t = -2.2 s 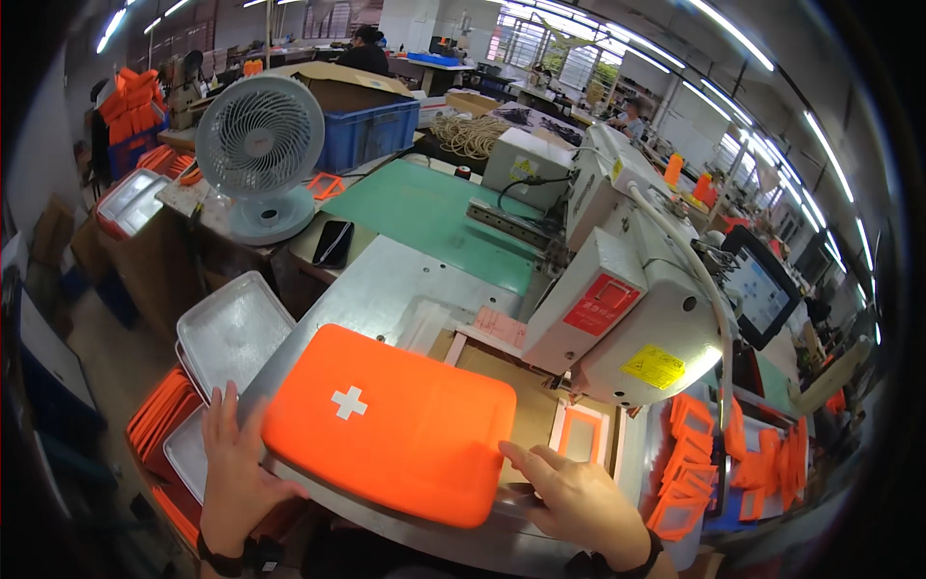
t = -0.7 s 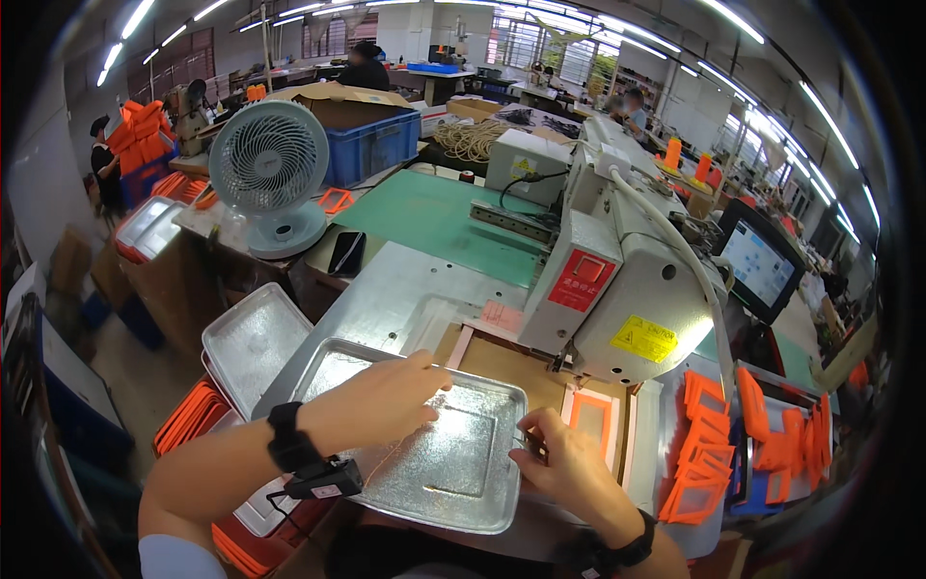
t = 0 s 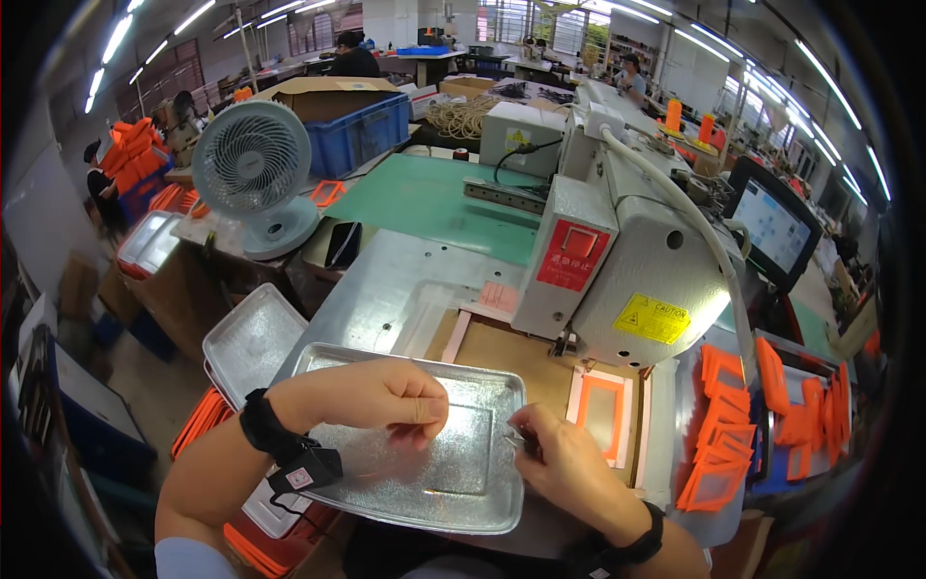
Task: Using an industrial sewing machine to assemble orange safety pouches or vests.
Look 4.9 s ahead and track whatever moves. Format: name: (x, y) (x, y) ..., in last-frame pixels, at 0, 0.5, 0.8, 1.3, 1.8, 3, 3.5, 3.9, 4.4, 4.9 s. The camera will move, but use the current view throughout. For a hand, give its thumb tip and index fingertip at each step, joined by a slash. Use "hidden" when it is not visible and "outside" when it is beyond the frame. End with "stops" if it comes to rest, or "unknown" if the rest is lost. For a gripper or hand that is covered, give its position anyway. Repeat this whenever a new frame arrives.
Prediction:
orange pouch shell with white cross and silver lining: (405, 441) (396, 436) (406, 434) (394, 433) (401, 427) (396, 424) stops
metal thread snips: (522, 439) (520, 439) (520, 444) hidden hidden hidden hidden (493, 552) (502, 556) (487, 560)
left hand: (445, 419)/(428, 438) (436, 514)/(455, 496) (374, 536)/(378, 528) (376, 504)/(402, 514) (404, 507)/(419, 503) (404, 504)/(421, 504) (408, 510)/(419, 504) (407, 510)/(419, 511) stops
right hand: (518, 456)/(520, 425) (516, 456)/(517, 425) (518, 460)/(515, 431) (479, 522)/(418, 492) (482, 527)/(432, 499) (504, 522)/(472, 513) (502, 522)/(457, 508) (511, 529)/(466, 515) (507, 533)/(473, 518) (499, 535)/(453, 507)

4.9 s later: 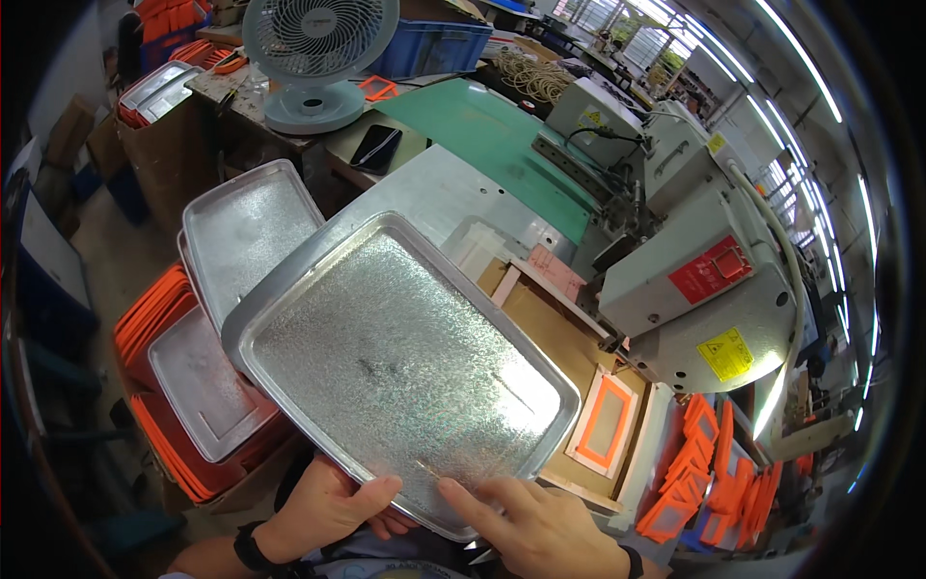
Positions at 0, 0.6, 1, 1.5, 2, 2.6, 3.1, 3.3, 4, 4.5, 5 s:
orange pouch shell with white cross and silver lining: (405, 368) (400, 362) (401, 361) (406, 369) (406, 366) (403, 366) (412, 369) (408, 372) (411, 389) (409, 387) (418, 382)
metal thread snips: (483, 553) (483, 550) hidden hidden hidden hidden hidden hidden hidden hidden (536, 507)
right hand: (497, 525)/(459, 489) (497, 522)/(468, 501) (481, 515)/(441, 471) (489, 513)/(441, 472) (484, 513)/(437, 470) (489, 518)/(457, 493) (482, 528)/(440, 491) (518, 531)/(496, 515) (516, 444)/(511, 413) (521, 446)/(513, 420) (548, 490)/(526, 443)

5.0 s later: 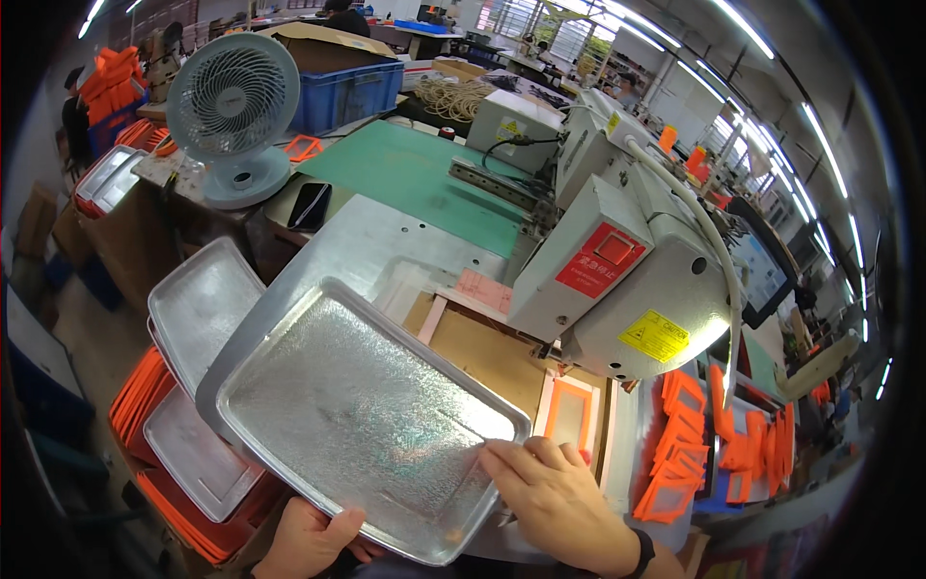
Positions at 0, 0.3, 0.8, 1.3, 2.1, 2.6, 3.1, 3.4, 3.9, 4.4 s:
orange pouch shell with white cross and silver lining: (369, 420) (369, 418) (367, 414) (360, 412) (362, 412) (362, 409) (364, 405) (360, 404) (410, 423) (414, 408)
metal thread snips: (506, 517) (503, 522) (499, 527) (509, 496) (503, 519) (488, 559) (499, 528) hidden hidden hidden
orange pouch shell with stitched silver lining: (200, 453) (200, 453) (200, 453) (200, 453) (200, 453) (200, 453) (200, 453) (200, 453) (200, 453) (222, 442)
left hand: (358, 504)/(375, 510) (359, 504)/(376, 514) (359, 507)/(374, 512) (360, 512)/(374, 511) (363, 514)/(369, 504) (363, 512)/(372, 510) (367, 518)/(374, 517) (369, 516)/(378, 519) (351, 518)/(372, 527) (236, 484)/(214, 477)
right hand: (518, 499)/(481, 459) (514, 509)/(491, 472) (517, 516)/(476, 470) (523, 496)/(486, 449) (515, 514)/(475, 465) (503, 531)/(462, 497) (513, 538)/(476, 496) (506, 572)/(457, 538) (494, 554)/(475, 549) (500, 545)/(485, 542)

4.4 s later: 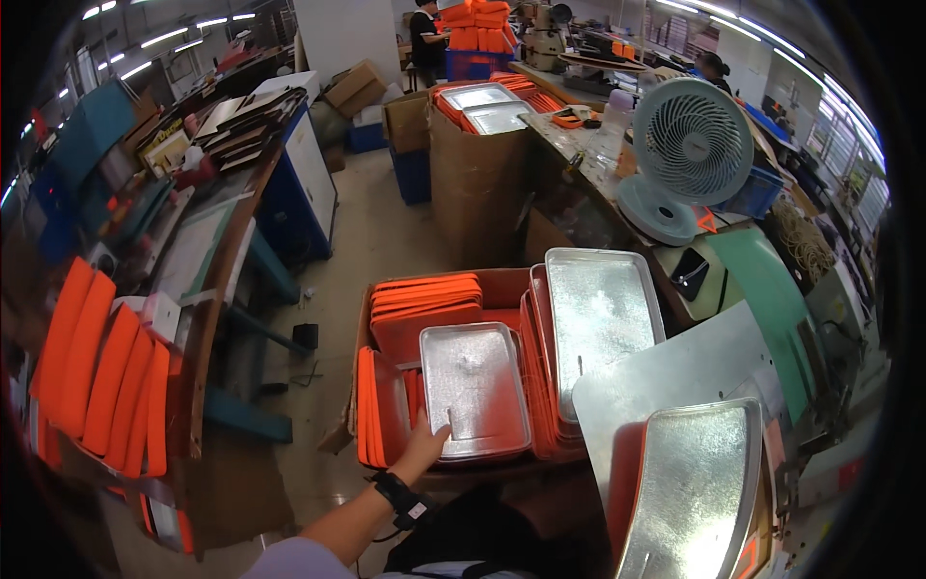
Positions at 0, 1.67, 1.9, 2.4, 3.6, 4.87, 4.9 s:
orange pouch shell with white cross and silver lining: (692, 495) (707, 501) (714, 495) (713, 494) (714, 496) (691, 506) (692, 507)
bunch of orange pouch shells: (370, 408) (370, 408) (370, 408) (369, 406) (395, 403) hidden hidden
left hand: (450, 426)/(432, 404) (421, 415)/(422, 395) (426, 410)/(426, 400) (405, 408)/(396, 385) (424, 396)/(430, 393) (560, 289)/(545, 294) (556, 285)/(541, 291)

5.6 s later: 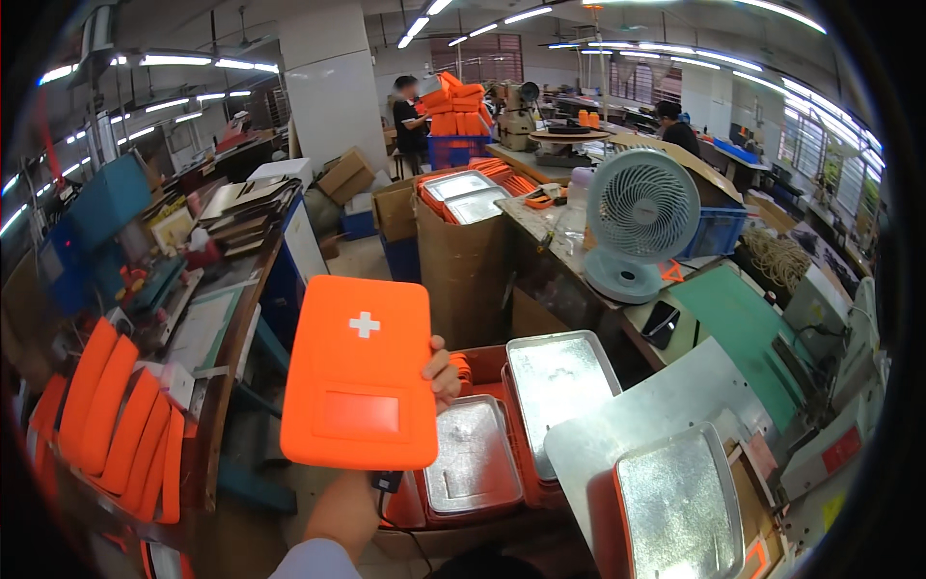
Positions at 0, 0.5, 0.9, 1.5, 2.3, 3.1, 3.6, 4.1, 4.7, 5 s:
orange pouch shell with white cross and silver lining: (680, 510) (678, 505) (678, 509) (671, 519) (681, 529) (679, 525) (671, 534) (670, 531) (679, 538) (711, 541)
orange pouch shell with cross, window and silver lining: (362, 373) (398, 371) (410, 362) (500, 391) (570, 372) stops
left hand: (407, 342)/(436, 343) (431, 351)/(483, 361) (431, 358)/(452, 368) (451, 363)/(453, 368) (589, 558)/(637, 526) (612, 549)/(643, 549) (609, 560)/(636, 562) (607, 561)/(637, 562) (616, 566)/(643, 563) outside/(682, 572)

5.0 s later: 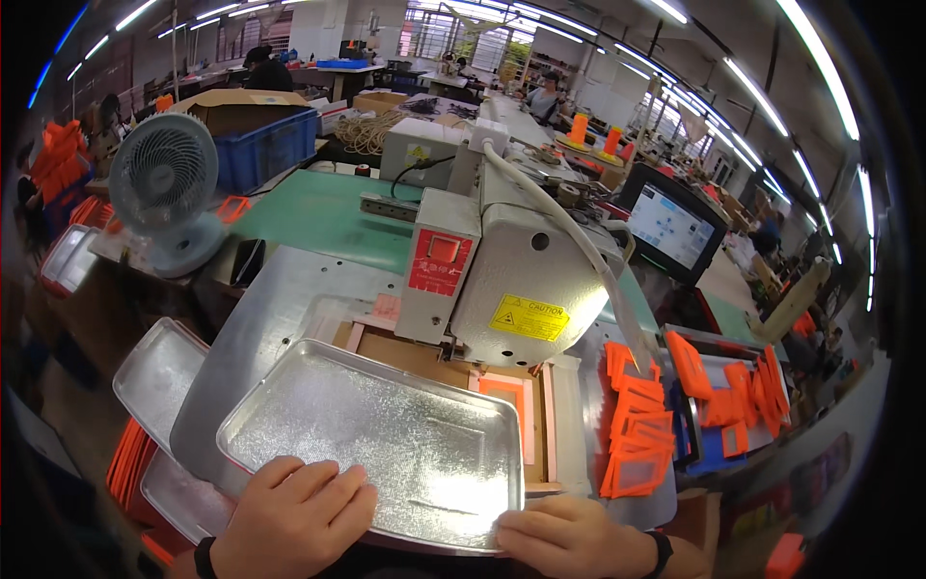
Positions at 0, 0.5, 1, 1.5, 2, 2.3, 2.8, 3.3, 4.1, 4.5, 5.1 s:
orange pouch shell with white cross and silver lining: (376, 441) (482, 404) (471, 429) (477, 422) (452, 439) (452, 428) (457, 406) (448, 410) (447, 414) (441, 416) (456, 410)
left hand: (351, 521)/(364, 495) (315, 384)/(306, 335) (327, 341)/(325, 302) (311, 358)/(307, 316) (316, 444)/(300, 425) (322, 450)/(312, 435) (323, 424)/(320, 406) (324, 446)/(328, 436) (381, 460)/(373, 432) (428, 439)/(456, 386) (444, 488)/(452, 416)
right hand: (511, 557)/(504, 534) (644, 446)/(640, 427) (642, 401)/(624, 395) (639, 426)/(629, 409) (590, 489)/(597, 465) (572, 482)/(579, 465) (577, 449)/(580, 430) (556, 473)/(554, 463) (549, 488)/(546, 474) (544, 490)/(538, 476) (546, 468)/(541, 452)

